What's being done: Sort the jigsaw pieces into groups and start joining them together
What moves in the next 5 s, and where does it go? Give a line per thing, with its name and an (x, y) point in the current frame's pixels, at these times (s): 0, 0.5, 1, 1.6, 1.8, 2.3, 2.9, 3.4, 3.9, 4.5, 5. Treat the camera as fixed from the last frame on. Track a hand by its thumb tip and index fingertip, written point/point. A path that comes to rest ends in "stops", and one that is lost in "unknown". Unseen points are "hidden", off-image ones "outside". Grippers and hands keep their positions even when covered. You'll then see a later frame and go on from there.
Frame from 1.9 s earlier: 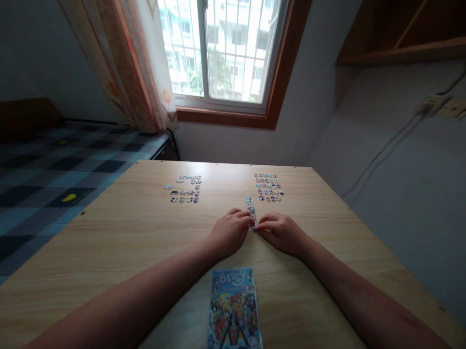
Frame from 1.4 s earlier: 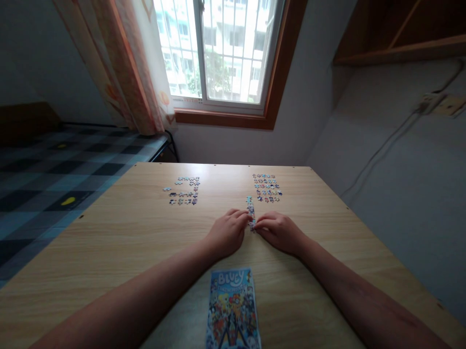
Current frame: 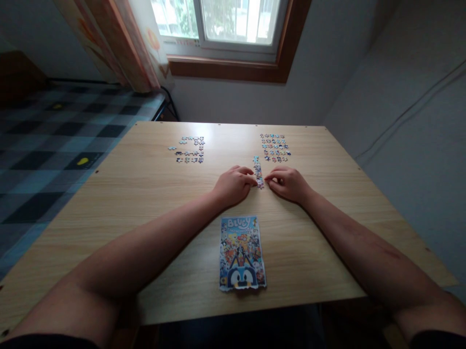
dark blue jigsaw piece: (200, 160) (200, 160) (218, 174) (242, 192) (241, 192) (244, 192) (248, 190) (258, 190) (260, 189) (259, 189) (257, 192)
left hand: (249, 183)/(257, 186) (244, 186)/(244, 190) (195, 160)/(195, 159) (238, 190)/(242, 193) (236, 186)/(240, 188) (241, 190)/(241, 194) (246, 189)/(245, 190) (257, 190)/(256, 190) (260, 189)/(259, 190) (259, 188)/(256, 188) (250, 182)/(247, 168)
right hand: (270, 181)/(264, 183) (268, 181)/(263, 182) (269, 180)/(262, 181) (270, 178)/(264, 178) (270, 179)/(264, 179) (271, 179)/(266, 180) (270, 180)/(265, 179) (263, 182)/(261, 183) (261, 185)/(260, 184) (262, 181)/(259, 176) (258, 180)/(256, 161)

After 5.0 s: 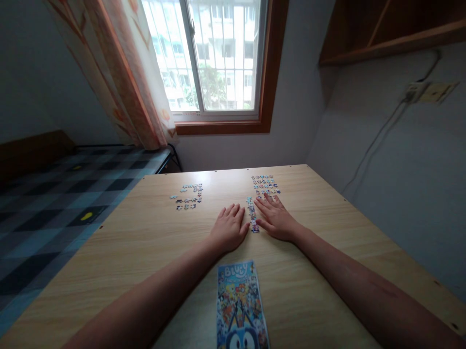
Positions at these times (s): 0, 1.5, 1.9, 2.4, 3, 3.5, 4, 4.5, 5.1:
light blue jigsaw piece: (184, 191) (184, 191) (184, 191) (184, 191) (184, 191) (179, 192) (214, 186) (241, 199) (244, 200)
left hand: (249, 224)/(245, 210) (249, 227)/(245, 211) (247, 228)/(244, 211) (175, 190)/(178, 186) (180, 193)/(180, 191) (181, 196)/(179, 195) (212, 187)/(212, 186) (239, 198)/(240, 197) (240, 197)/(241, 197)

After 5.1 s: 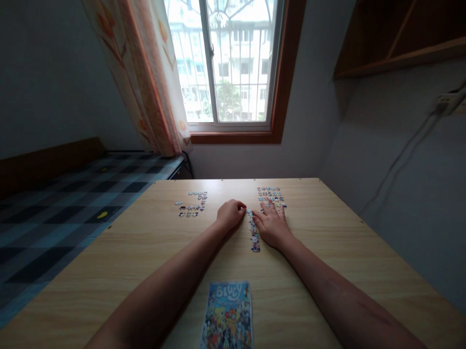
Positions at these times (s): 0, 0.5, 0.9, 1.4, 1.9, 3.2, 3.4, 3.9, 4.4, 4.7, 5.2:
light blue jigsaw piece: (191, 194) (191, 194) (191, 194) hidden hidden (193, 191) (225, 196) (242, 212) stops
left hand: (244, 208)/(245, 208) (247, 209)/(249, 210) (245, 207)/(247, 207) (189, 187)/(191, 185) (190, 195)/(191, 197) (194, 188)/(195, 187) (224, 194)/(226, 193) (240, 208)/(243, 208) stops

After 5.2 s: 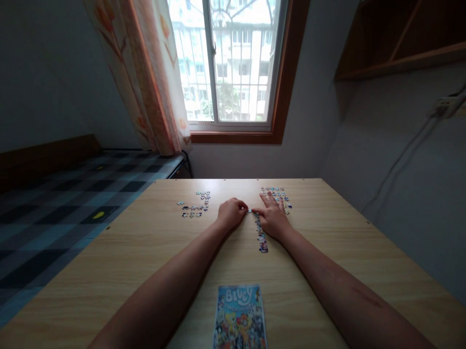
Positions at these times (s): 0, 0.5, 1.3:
left hand: (246, 208)/(247, 209) (246, 207)/(247, 208) (181, 207)/(182, 203)

